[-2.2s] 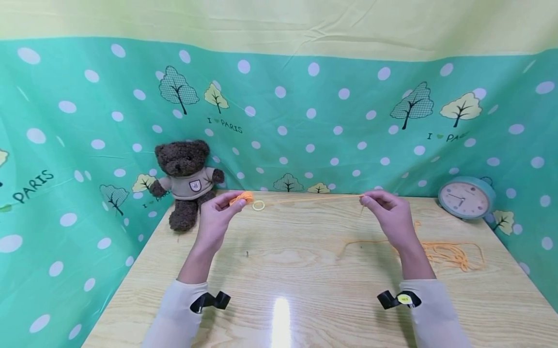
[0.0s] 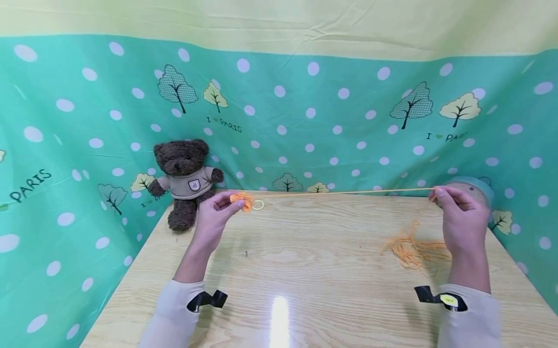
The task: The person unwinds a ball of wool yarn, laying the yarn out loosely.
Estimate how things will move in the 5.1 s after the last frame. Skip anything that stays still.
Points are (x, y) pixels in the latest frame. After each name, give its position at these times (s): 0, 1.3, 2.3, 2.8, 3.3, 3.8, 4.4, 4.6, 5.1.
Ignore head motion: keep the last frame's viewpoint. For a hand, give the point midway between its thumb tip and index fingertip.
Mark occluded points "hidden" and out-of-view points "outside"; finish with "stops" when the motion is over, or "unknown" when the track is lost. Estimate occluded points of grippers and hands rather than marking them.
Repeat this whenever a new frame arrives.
right hand: (437, 189) (501, 208) (490, 237) (485, 239) (476, 225) (386, 193) (314, 200) (300, 205) (279, 219)

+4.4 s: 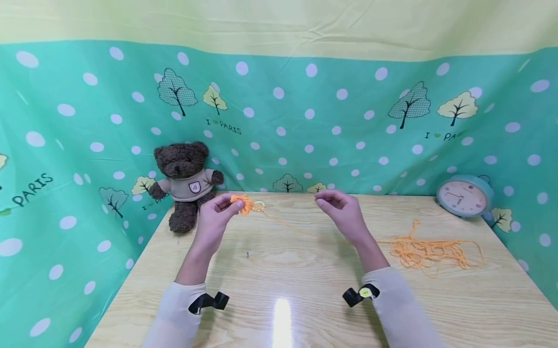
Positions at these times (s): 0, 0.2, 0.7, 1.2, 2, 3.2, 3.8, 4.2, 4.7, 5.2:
orange wool yarn ball: (243, 204) (244, 204) (244, 203) (246, 204) (243, 203) (250, 209) (251, 212) (252, 211) (250, 207) (243, 207)
left hand: (238, 201) (239, 201) (239, 201) (241, 202) (240, 201) (245, 208) (247, 213) (244, 211) (248, 201) (240, 199)
right hand: (314, 200) (300, 205) (280, 219) (277, 222) (316, 198) (347, 187) (361, 185) (369, 190) (374, 195) (380, 195)

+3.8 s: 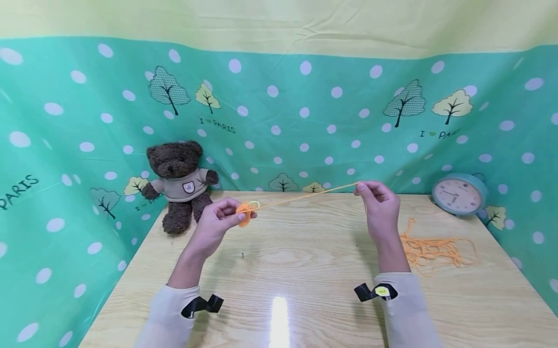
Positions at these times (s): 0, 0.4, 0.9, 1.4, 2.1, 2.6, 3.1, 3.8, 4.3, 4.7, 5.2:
orange wool yarn ball: (245, 213) (246, 212) (244, 208) (237, 208) (238, 204) (239, 199) (238, 202) (247, 221) (245, 221) (245, 220) (240, 210)
left hand: (240, 214) (238, 212) (242, 201) (233, 200) (230, 198) (229, 196) (230, 199) (240, 214) (244, 218) (242, 214) (230, 203)
right hand: (356, 185) (364, 190) (369, 194) (374, 195) (389, 195) (397, 194) (410, 192) (425, 189) (435, 189) (450, 190) (461, 201)

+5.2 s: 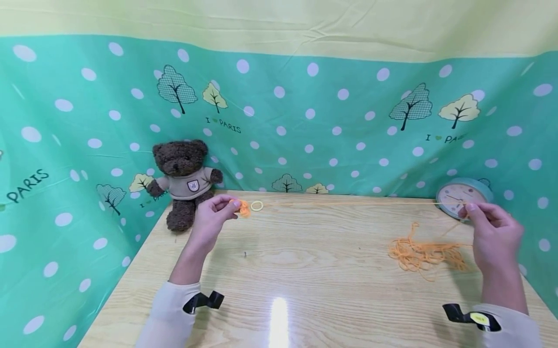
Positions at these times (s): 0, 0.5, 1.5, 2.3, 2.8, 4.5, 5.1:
orange wool yarn ball: (244, 209) (250, 213) (248, 221) (251, 228) (255, 222) (207, 189) (216, 191)
left hand: (235, 202) (238, 210) (249, 220) (252, 231) (247, 225) (198, 189) (207, 191)
right hand: (467, 205) (468, 211) (477, 211) (487, 211) (495, 211) (502, 237) (487, 239)

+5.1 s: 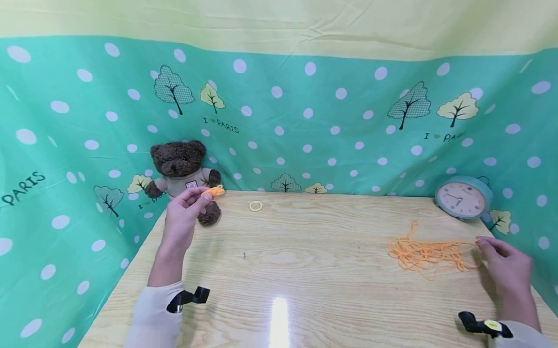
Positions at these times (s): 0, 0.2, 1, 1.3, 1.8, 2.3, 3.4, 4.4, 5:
orange wool yarn ball: (214, 191) (221, 194) (223, 194) (225, 194) (226, 193) (227, 194) (232, 196) (234, 213) (233, 217)
left hand: (205, 192) (210, 194) (213, 194) (215, 195) (216, 194) (218, 195) (222, 197) (230, 208) (232, 211)
right hand: (486, 238) (492, 231) (372, 193) (322, 198) (274, 209) (252, 224) (296, 215) (345, 205) (363, 199)

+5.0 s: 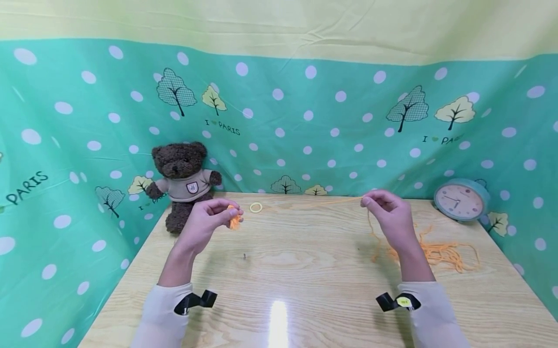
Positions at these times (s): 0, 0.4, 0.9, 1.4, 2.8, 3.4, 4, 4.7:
right hand: (362, 200) (384, 194) (404, 191) (406, 190) (403, 192) (405, 191) (411, 190) (430, 193)

